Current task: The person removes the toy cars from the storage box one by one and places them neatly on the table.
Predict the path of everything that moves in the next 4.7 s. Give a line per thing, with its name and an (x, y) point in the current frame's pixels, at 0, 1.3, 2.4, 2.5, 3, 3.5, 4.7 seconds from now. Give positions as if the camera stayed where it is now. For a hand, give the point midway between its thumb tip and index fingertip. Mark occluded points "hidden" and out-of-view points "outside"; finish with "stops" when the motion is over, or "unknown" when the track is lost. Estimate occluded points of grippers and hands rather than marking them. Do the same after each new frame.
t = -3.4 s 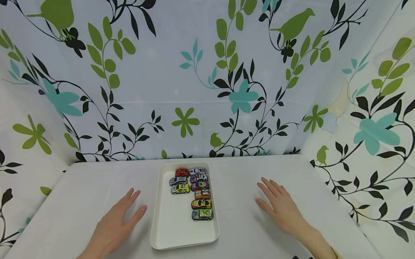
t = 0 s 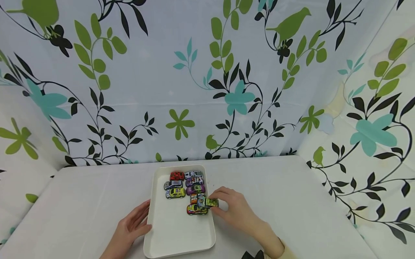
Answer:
green and blue-gray toy car: (207, 203) (233, 188) (231, 179) stops
right hand: (207, 203) (231, 187) (230, 178) (230, 178) (233, 177) (230, 179) (192, 209)

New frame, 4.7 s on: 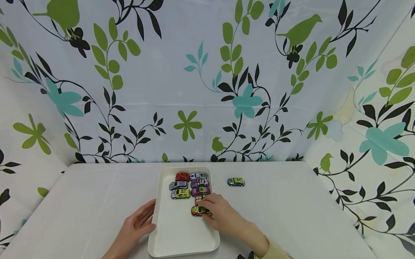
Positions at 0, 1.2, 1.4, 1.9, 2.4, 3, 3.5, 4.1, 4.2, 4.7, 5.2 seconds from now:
yellow and red toy car: (201, 211) (200, 215) (200, 216) (200, 215) (201, 213) (203, 207) (218, 195) (228, 192) (230, 191) (235, 191) (237, 192)
right hand: (196, 210) (197, 215) (197, 216) (197, 215) (197, 213) (200, 206) (215, 195) (224, 192) (225, 191) (231, 191) (233, 191)

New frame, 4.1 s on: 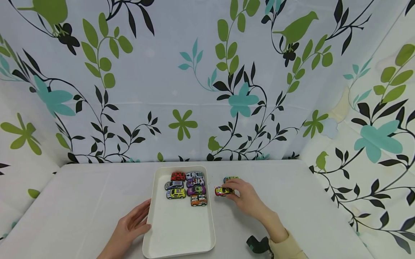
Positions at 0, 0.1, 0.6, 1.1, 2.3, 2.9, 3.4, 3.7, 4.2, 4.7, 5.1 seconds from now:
yellow and red toy car: (224, 191) (226, 191) (231, 191) (233, 191) stops
right hand: (220, 191) (222, 191) (227, 190) (229, 191) (235, 188) (235, 188) (230, 187) (222, 190) (205, 199) (194, 201) (193, 202)

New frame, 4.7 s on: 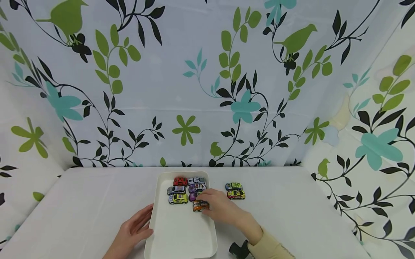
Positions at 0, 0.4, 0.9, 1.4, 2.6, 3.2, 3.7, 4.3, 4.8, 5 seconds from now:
orange and white toy car: (200, 206) (201, 207) (200, 210) (199, 211) (209, 206) (217, 204) (227, 202) (237, 201) stops
right hand: (196, 205) (195, 206) (193, 210) (192, 211) (202, 207) (211, 205) (221, 201) (232, 200) stops

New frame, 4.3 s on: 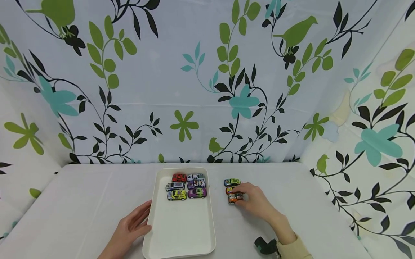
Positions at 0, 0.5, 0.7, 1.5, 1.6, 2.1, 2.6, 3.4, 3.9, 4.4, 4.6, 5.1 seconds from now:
right hand: (230, 197) (231, 199) (232, 199) (232, 198) (233, 198) (228, 194) (217, 195) (192, 192) stops

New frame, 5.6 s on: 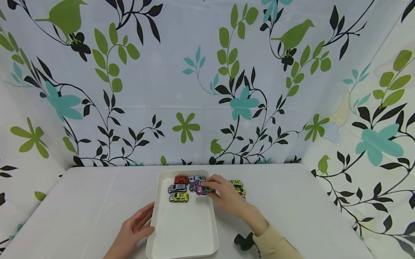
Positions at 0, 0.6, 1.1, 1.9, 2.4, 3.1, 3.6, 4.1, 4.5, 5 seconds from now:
purple and green toy car: (206, 189) (214, 190) (219, 189) (242, 180) (253, 181) stops
right hand: (201, 190) (210, 191) (215, 189) (239, 180) (250, 180) (249, 182) (249, 181) (244, 176) (227, 179) (200, 184)

